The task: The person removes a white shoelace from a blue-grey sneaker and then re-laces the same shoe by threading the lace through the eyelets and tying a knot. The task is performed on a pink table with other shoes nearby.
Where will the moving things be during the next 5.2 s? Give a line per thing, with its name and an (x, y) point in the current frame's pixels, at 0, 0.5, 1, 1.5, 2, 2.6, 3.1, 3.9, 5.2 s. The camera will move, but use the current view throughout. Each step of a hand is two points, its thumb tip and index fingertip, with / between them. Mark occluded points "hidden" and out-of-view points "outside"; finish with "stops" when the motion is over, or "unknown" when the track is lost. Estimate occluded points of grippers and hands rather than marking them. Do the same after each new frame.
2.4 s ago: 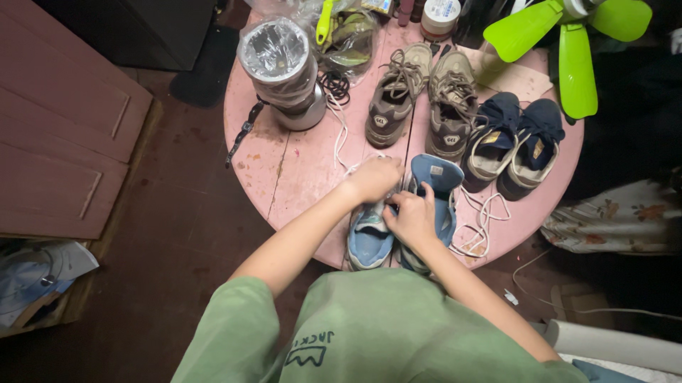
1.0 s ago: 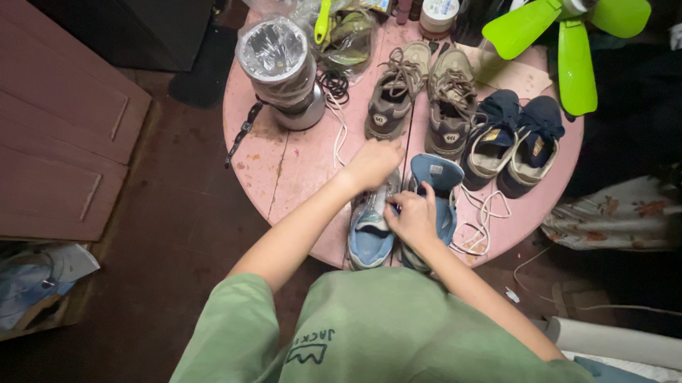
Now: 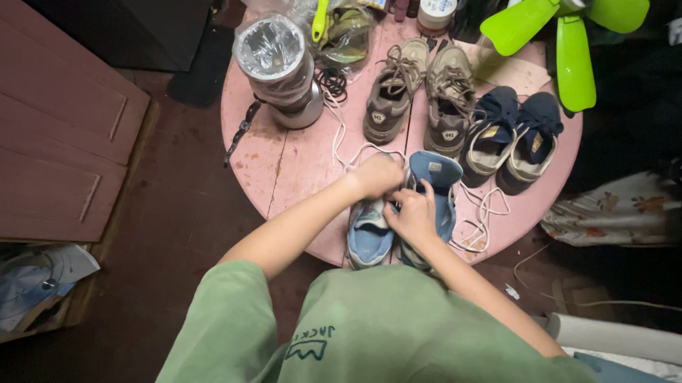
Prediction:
white shoelace: (360, 156) (365, 151) (367, 153) (368, 153) (360, 154) (361, 155) (359, 156) (357, 167) (369, 235)
blue-grey sneaker with white lace: (371, 217) (372, 218) (372, 215) (375, 214) (375, 212) (372, 212) (373, 212) (374, 215) (356, 207)
left hand: (387, 184)/(391, 178) (391, 180)/(393, 176) (390, 189)/(393, 182) (397, 189)/(403, 179) (377, 187)/(378, 183) (383, 194)/(380, 189) (382, 194)/(381, 187) (357, 213)/(348, 180) (350, 219)/(369, 216)
right hand: (387, 205)/(390, 201) (387, 206)/(390, 202) (387, 207)/(392, 203) (388, 206)/(391, 204) (413, 186)/(406, 173) (397, 188)/(393, 183) (418, 146)/(417, 137) (378, 176)/(377, 171) (393, 206)/(389, 204)

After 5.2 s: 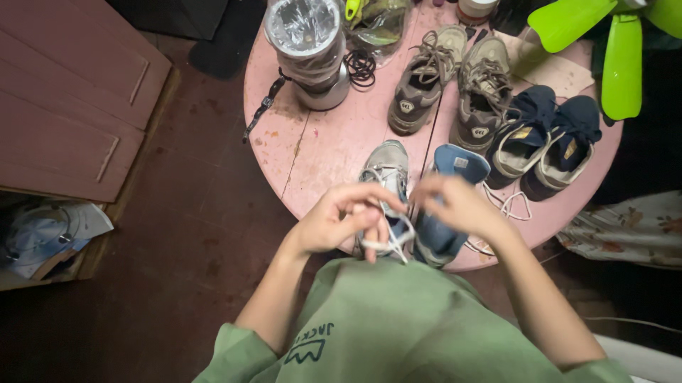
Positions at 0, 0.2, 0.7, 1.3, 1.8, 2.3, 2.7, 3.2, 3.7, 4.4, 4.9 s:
white shoelace: (390, 229) (378, 227) (379, 221) (379, 220) (383, 222) (383, 217) (383, 220) (384, 208) (385, 208) (388, 203) (391, 186)
blue-grey sneaker with white lace: (383, 199) (383, 199) (382, 205) (383, 208) (387, 208) (388, 208) (388, 208) (387, 207) (389, 206) stops
left hand: (375, 212)/(394, 211) (344, 171)/(354, 162) (372, 206)/(366, 180) (367, 200)/(370, 189) (373, 201)/(375, 189) (370, 201)/(375, 189) (370, 201)/(375, 191) (371, 201)/(376, 189) (375, 202)/(381, 182) stops
right hand: (416, 201)/(412, 199) (403, 160)/(401, 155) (382, 172)/(384, 166) (386, 163)/(385, 159) (395, 170)/(387, 169) (397, 148)/(397, 146) (391, 171)/(384, 168) (407, 130)/(405, 125) (395, 167)/(388, 164) (394, 173)/(384, 168) (434, 114)/(428, 108)

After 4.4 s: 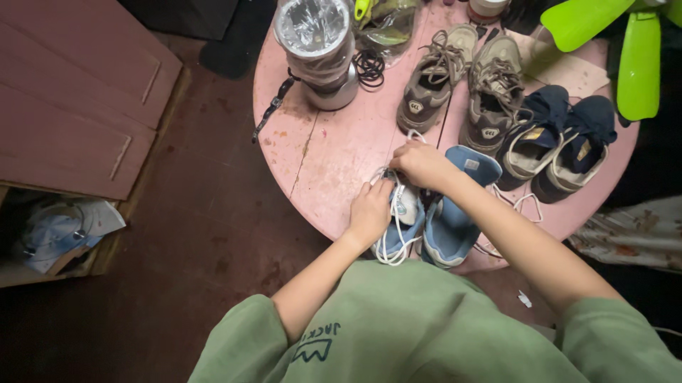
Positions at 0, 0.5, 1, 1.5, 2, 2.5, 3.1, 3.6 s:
white shoelace: (395, 204) (399, 188) (395, 195) (404, 185) (405, 183) (405, 176) (404, 167) (404, 162)
left hand: (384, 203)/(391, 186) (384, 201)/(393, 185) (387, 198)/(391, 182) (389, 201)/(397, 182) (395, 172)/(390, 164) (405, 164)/(401, 161) (406, 168)/(398, 164) (400, 151)/(399, 153)
right hand: (402, 174)/(393, 170) (444, 115)/(438, 109) (407, 165)/(407, 162) (409, 154)/(407, 149) (405, 175)/(412, 161) (382, 219)/(393, 185) stops

